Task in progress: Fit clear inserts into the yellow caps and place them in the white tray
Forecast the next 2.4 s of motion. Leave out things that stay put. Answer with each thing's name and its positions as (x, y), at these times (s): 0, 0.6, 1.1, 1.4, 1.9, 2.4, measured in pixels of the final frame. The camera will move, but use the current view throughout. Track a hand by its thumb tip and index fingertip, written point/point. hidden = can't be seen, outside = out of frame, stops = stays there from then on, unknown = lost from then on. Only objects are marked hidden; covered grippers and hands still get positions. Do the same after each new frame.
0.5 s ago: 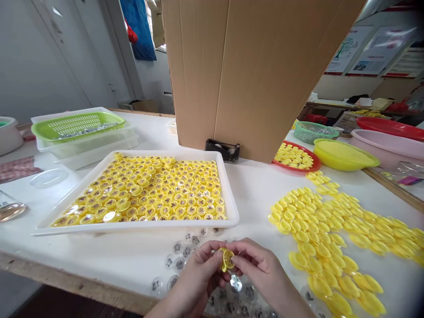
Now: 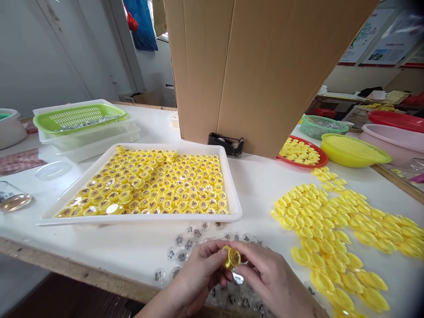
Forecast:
clear printed insert: (235, 257) (235, 259) (233, 262) (234, 262) (233, 266) (233, 267)
left hand: (232, 248)/(237, 248) (228, 249)/(239, 257) (227, 249)/(234, 252) (227, 250)/(235, 252) stops
right hand: (243, 265)/(225, 244) (243, 265)/(227, 250) (239, 269)/(224, 253) (238, 267)/(229, 247) (238, 272)/(224, 259) (244, 271)/(225, 250)

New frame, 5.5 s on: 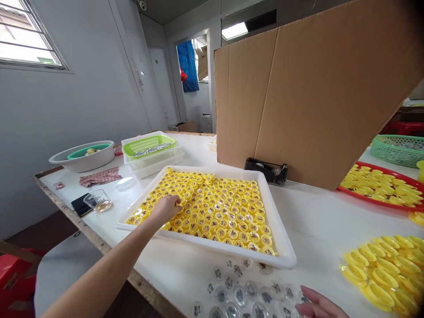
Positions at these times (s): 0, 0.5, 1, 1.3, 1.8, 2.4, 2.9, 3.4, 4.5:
yellow plastic cap: hidden hidden (347, 281) outside (255, 300) (259, 300) (258, 297) (276, 311) outside
clear printed insert: hidden hidden hidden hidden hidden hidden (283, 289) (284, 304) outside
left hand: (184, 205)/(180, 204) (236, 273)/(235, 270) outside (283, 307)/outside (253, 289)/(253, 283) (258, 290)/(255, 284) (256, 287)/(257, 279) (271, 298)/(274, 294) (277, 309)/(277, 300)

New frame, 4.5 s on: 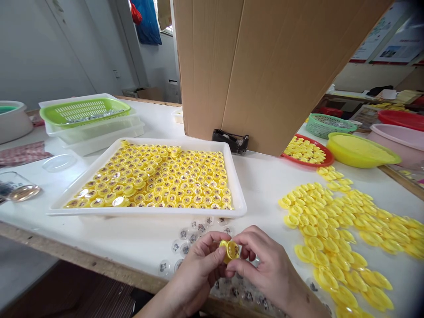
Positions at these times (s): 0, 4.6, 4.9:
yellow plastic cap: hidden (273, 231) (233, 253)
left hand: (228, 246)/(229, 240) (235, 255)/(235, 251) (235, 242)/(239, 244)
right hand: (233, 259)/(233, 250) (275, 237)/(274, 228) (248, 252)/(243, 244)

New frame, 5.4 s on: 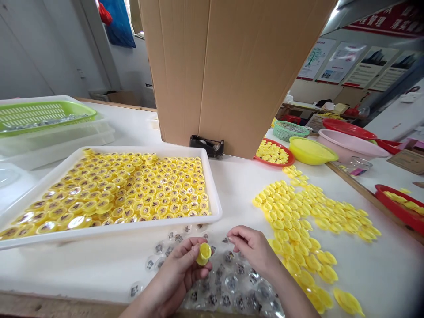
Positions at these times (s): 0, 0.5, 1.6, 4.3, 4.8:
yellow plastic cap: (203, 254) (210, 252) (210, 258) (93, 210) hidden
clear printed insert: (226, 239) (215, 248) (216, 259) hidden hidden
left hand: (203, 244)/(205, 242) (209, 243)/(211, 244) (209, 258)/(215, 245) (95, 219)/(99, 216) (105, 204)/(114, 199)
right hand: (231, 238)/(228, 242) (224, 251)/(213, 236) (222, 265)/(212, 250) unknown

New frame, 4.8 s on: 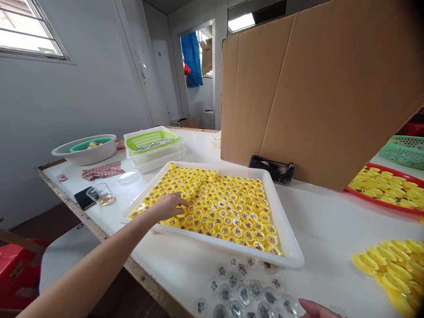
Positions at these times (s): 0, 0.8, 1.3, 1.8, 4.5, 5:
left hand: (183, 210)/(188, 208) (242, 312)/(245, 314) (220, 284)/(221, 260) (257, 294)/(257, 277) unknown

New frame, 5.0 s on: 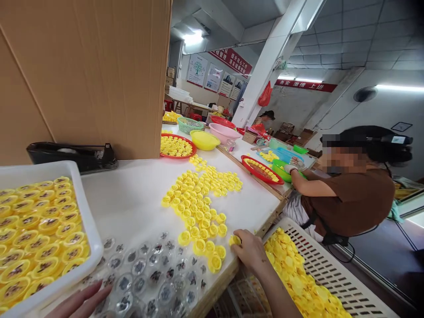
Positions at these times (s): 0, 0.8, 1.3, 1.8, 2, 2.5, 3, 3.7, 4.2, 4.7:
yellow plastic cap: (235, 240) (95, 304) (92, 301) (95, 295) (89, 298) (82, 308) (88, 304) (88, 300) (92, 298) (91, 298)
clear printed insert: hidden hidden (157, 236) (104, 276) (96, 287) (89, 301) (94, 298) (97, 296) (102, 293) (101, 295)
right hand: (237, 244)/(234, 236) (162, 235)/(156, 234) (157, 238)/(159, 234) (109, 273)/(107, 270) (103, 282)/(92, 282) (113, 292)/(65, 306) (112, 295)/(90, 302) (112, 294)/(79, 302) (112, 295)/(91, 300) (109, 297)/(87, 300)

